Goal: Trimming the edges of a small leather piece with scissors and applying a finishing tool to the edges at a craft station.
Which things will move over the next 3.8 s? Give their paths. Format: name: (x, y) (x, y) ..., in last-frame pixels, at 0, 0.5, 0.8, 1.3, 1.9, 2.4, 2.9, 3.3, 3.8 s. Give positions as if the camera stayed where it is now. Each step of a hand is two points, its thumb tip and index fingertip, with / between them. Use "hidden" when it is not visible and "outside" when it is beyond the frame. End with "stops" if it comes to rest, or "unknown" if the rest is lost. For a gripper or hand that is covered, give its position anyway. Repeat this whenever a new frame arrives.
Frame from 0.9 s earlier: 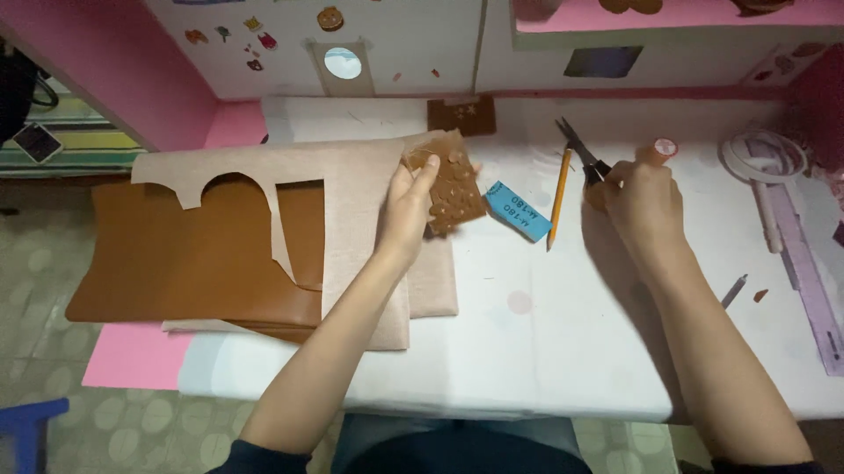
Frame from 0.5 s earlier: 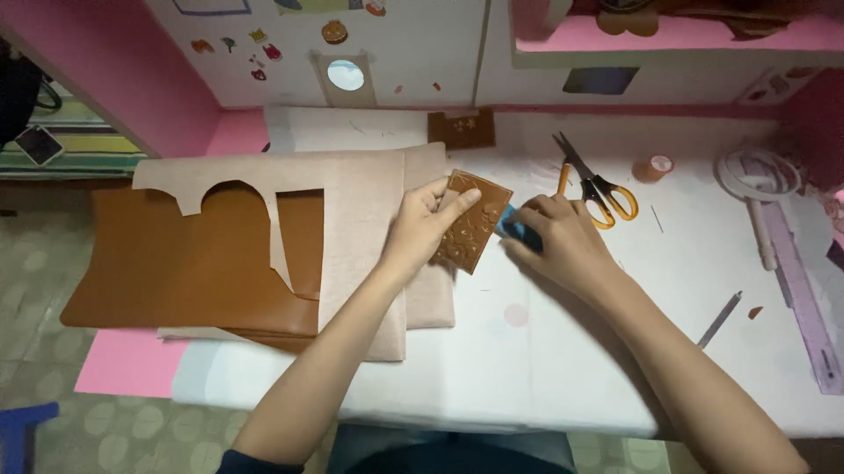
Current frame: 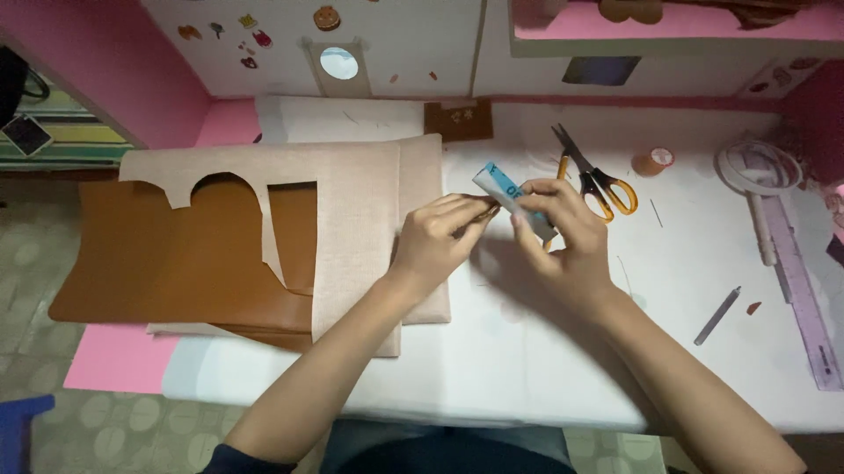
small brown embossed leather piece: (489, 205) (490, 205) (483, 203) (490, 207) (471, 202) (485, 203) (486, 203) (490, 207) (502, 194)
blue and white sanding block: (513, 199) (533, 186) (512, 202) (523, 188) (508, 203) (535, 184) (539, 185) (538, 189) (510, 221)
left hand: (490, 213)/(497, 207) (482, 210)/(498, 194) (483, 212)/(488, 203) (480, 212)/(490, 200) (468, 208)/(481, 202) (474, 207)/(495, 196) (476, 209)/(496, 198) stops
right hand: (516, 214)/(518, 202) (527, 198)/(530, 188) (509, 221)/(502, 203) (521, 206)/(511, 187) (509, 221)/(494, 199) (525, 207)/(512, 185) (534, 205)/(519, 185) (534, 206)/(523, 199) (519, 222)/(503, 225)

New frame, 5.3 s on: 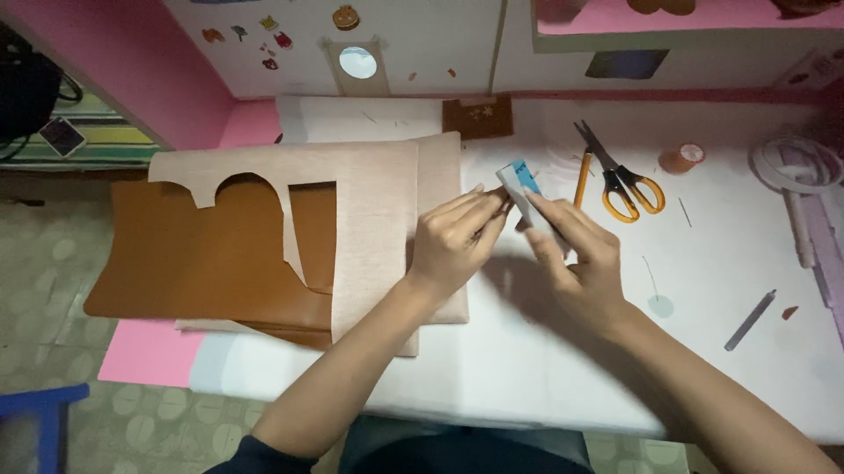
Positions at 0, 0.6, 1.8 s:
small brown embossed leather piece: (505, 196) (524, 186) (522, 193)
blue and white sanding block: (530, 201) (520, 218) (515, 231)
right hand: (526, 232)/(521, 198) (522, 238)/(508, 216) (528, 245)/(503, 225)

